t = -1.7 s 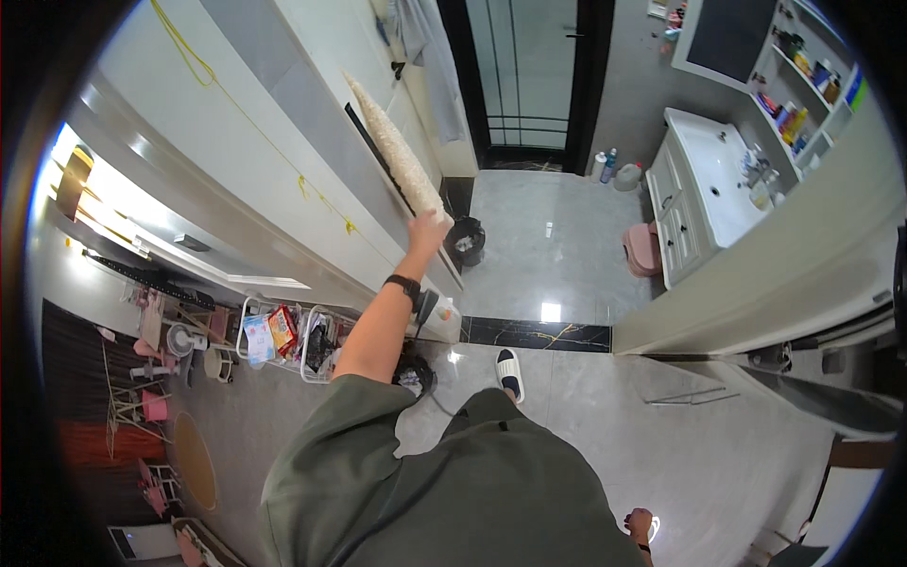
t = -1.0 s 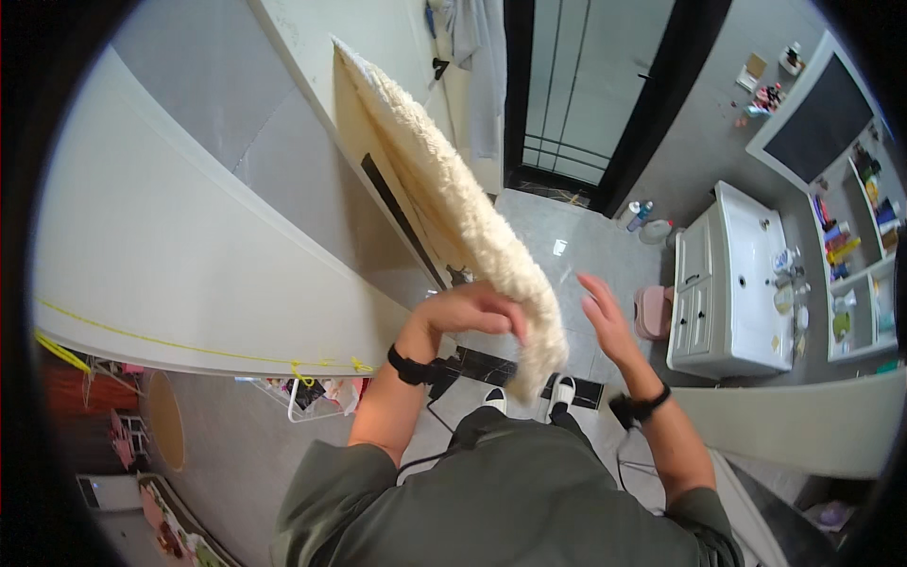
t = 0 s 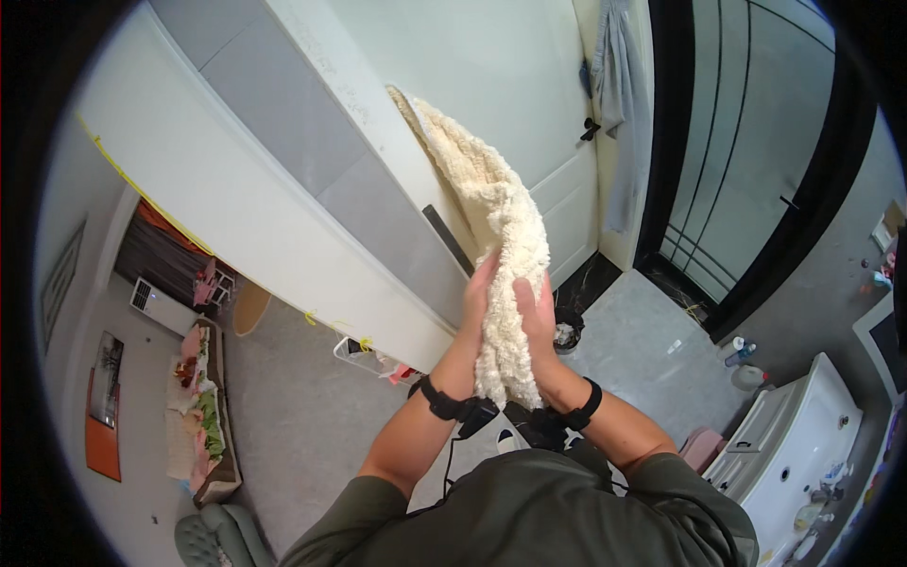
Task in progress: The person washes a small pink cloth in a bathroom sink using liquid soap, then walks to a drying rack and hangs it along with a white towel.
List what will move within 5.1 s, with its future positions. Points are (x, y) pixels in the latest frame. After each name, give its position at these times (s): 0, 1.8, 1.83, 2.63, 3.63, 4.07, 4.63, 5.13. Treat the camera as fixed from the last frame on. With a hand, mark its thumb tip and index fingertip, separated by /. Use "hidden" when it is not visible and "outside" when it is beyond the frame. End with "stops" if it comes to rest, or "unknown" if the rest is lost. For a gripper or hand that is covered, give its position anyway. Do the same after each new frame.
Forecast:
cream white fluffy towel: (503, 241) (482, 268) (478, 262) (452, 225) (433, 179) (549, 388) (557, 459) (487, 474)
left hand: (496, 264)/(512, 248) (443, 301)/(449, 276) (443, 298)/(449, 274) (427, 266)/(431, 251) (383, 333)/(372, 294) (484, 366)/(493, 343) (479, 464)/(493, 464) (447, 500)/(457, 495)
right hand: (521, 280)/(521, 253) (442, 312)/(464, 259) (443, 314)/(461, 261) (448, 247)/(437, 236) outside (570, 365)/(539, 374) (617, 415)/(598, 423) (507, 398)/(504, 409)

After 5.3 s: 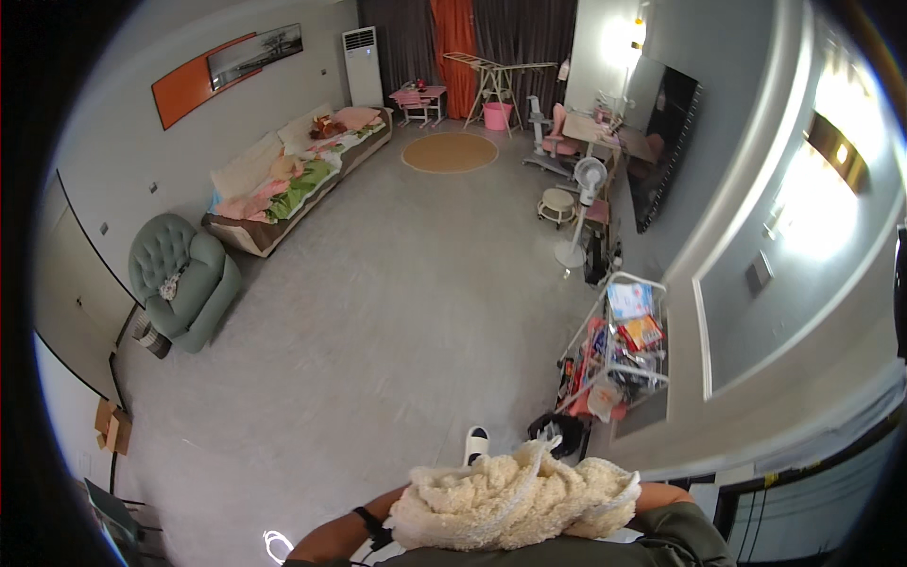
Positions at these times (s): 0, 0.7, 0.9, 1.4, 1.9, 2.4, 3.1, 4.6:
cream white fluffy towel: (513, 499) (428, 327) (432, 295) (418, 209) (366, 190) (426, 77) (483, 92) (515, 106)
white folding drying rack: (496, 82) (496, 82) (496, 82) (496, 82) (496, 82) (496, 82) (496, 82) (513, 90)
left hand: (444, 501)/(453, 501) (299, 318)/(301, 311) (354, 268)/(358, 264) (302, 183)/(308, 187) (312, 131)/(316, 133) (408, 36)/(409, 38) (470, 69)/(470, 73) (479, 92)/(476, 86)
right hand: (629, 459)/(606, 460) (508, 290)/(495, 306) (503, 265)/(493, 283) (480, 194)/(473, 215) (458, 128)/(446, 145) (446, 136)/(455, 125) (495, 103)/(490, 99) (521, 95)/(532, 103)

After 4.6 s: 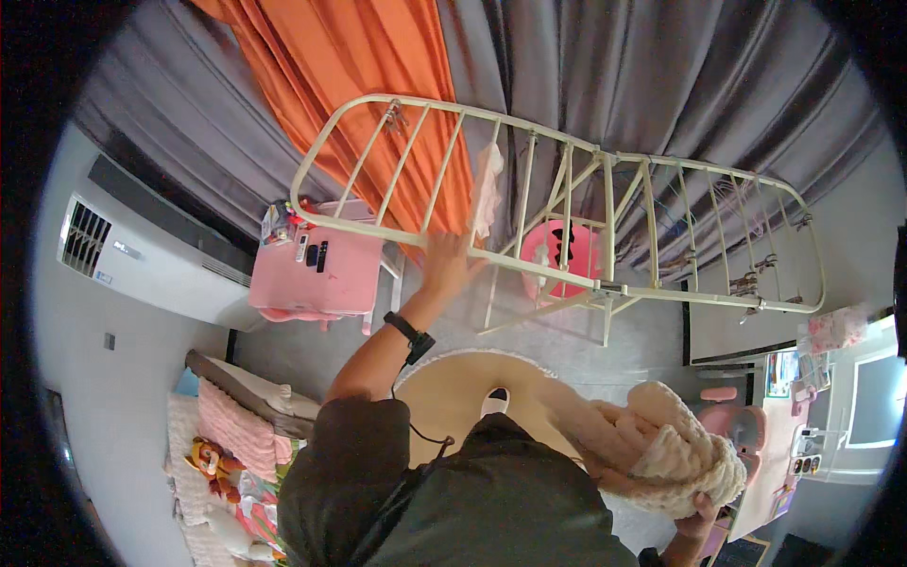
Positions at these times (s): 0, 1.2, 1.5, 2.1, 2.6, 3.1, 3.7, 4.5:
cream white fluffy towel: (655, 451) (661, 471) (629, 473) (550, 476) (479, 472) (379, 461) (399, 462) (480, 472)
white folding drying rack: (588, 220) (615, 201) (614, 222) (614, 222) (614, 222) (614, 222) (614, 222) (605, 193)
left hand: (485, 261)/(467, 235) (502, 190)/(497, 180) (494, 230)/(501, 208) (317, 460)/(315, 462) (325, 425)/(326, 424) (270, 454)/(272, 455) (325, 357)/(326, 351) (462, 182)/(459, 168)
right hand: (693, 495)/(706, 462) (668, 513)/(679, 481) (645, 511)/(659, 487) (607, 509)/(610, 482) (507, 502)/(520, 480) (396, 467)/(415, 451) (468, 517)/(494, 495) (478, 508)/(502, 500)

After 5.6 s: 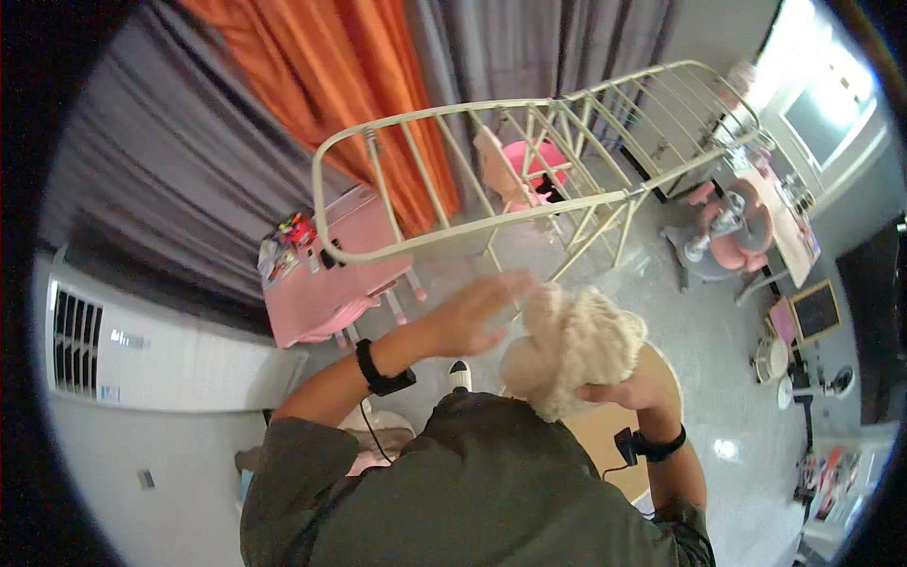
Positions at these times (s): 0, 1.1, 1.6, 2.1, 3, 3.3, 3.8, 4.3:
cream white fluffy towel: (571, 347) (362, 307) (383, 298) (407, 376) (329, 434) (294, 410) (272, 287) (347, 206)
left hand: (505, 331)/(531, 283) (280, 281)/(282, 269) (333, 347)/(336, 335) (320, 350)/(317, 335) (199, 379)/(201, 369) (154, 310)/(160, 296) (175, 168)/(175, 154) (291, 93)/(289, 84)
right hand: (584, 392)/(582, 324) (333, 300)/(340, 290) (308, 286)/(322, 283) (395, 377)/(412, 363) (461, 482)/(469, 472) (406, 495)/(411, 482) (319, 380)/(325, 368) (365, 261)/(370, 271)

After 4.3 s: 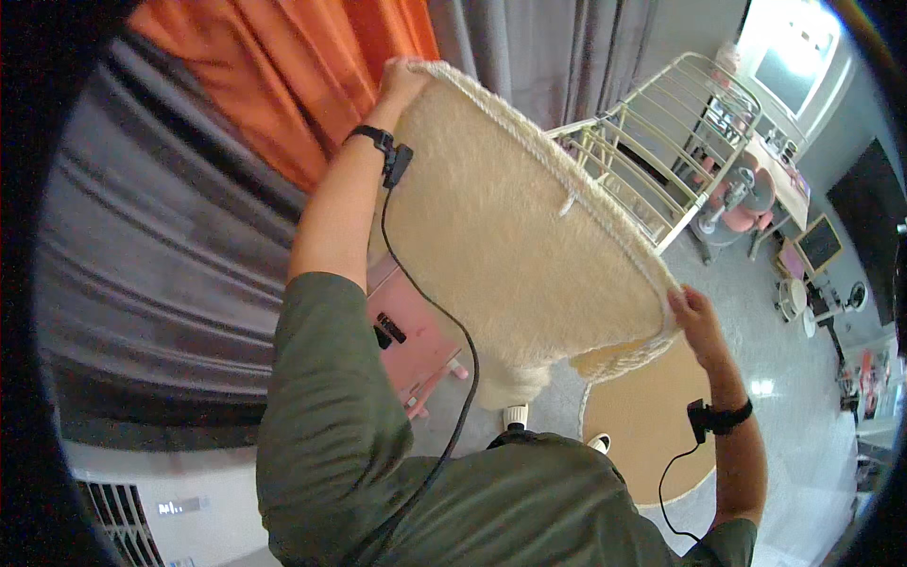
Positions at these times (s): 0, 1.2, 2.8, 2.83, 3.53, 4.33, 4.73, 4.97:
cream white fluffy towel: (517, 234) (522, 281) (547, 299) (545, 298) (575, 279) stops
small pink children's desk: (408, 333) (408, 333) (408, 333) (408, 333) (408, 333) (406, 355) (397, 352) (392, 355)
left hand: (426, 73)/(418, 63) (450, 213)/(448, 223) (430, 414)/(432, 417) (429, 426)/(431, 429) (388, 450)/(392, 455) (371, 446)/(377, 445) (367, 446)/(374, 444) (370, 454)/(380, 453)
right hand: (673, 293)/(665, 305) (591, 365)/(601, 330) (584, 368)/(573, 349) (575, 368)/(563, 350) (540, 339)/(542, 326) (526, 324)/(534, 334) (514, 328)/(526, 339) (508, 335)/(516, 342)

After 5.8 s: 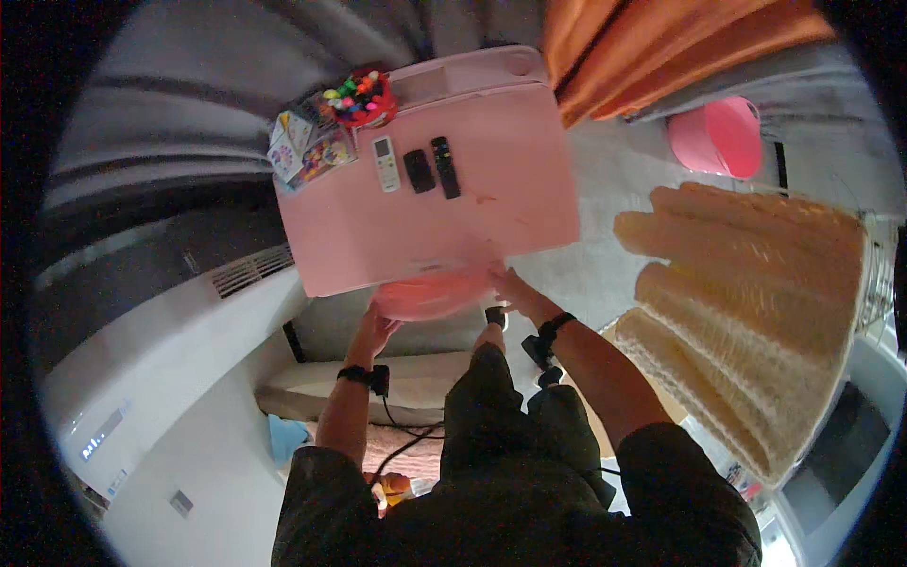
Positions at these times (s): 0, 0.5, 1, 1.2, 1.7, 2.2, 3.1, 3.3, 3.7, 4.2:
cream white fluffy towel: (744, 312) (744, 312) (769, 220) (765, 191) (847, 278) (817, 268) hidden hidden hidden hidden
white folding drying rack: (876, 276) (876, 276) (860, 221) (854, 195) (887, 248) (887, 248) (887, 248) (887, 248) (887, 248) hidden
small pink children's chair: (434, 295) (450, 278) (465, 262) (465, 262) (465, 262) (465, 262) hidden hidden hidden hidden
left hand: (383, 309)/(390, 302) (602, 230)/(613, 193) (751, 170)/(772, 164) (739, 125)/(762, 125) unknown
right hand: (482, 274)/(483, 276) (747, 411)/(779, 406) (758, 318)/(783, 317) (756, 285)/(782, 286) (807, 458)/(831, 445) (680, 518)/(679, 510) (610, 510)/(609, 513) (660, 501)/(658, 494) (661, 546)/(659, 540) (642, 519)/(641, 511)

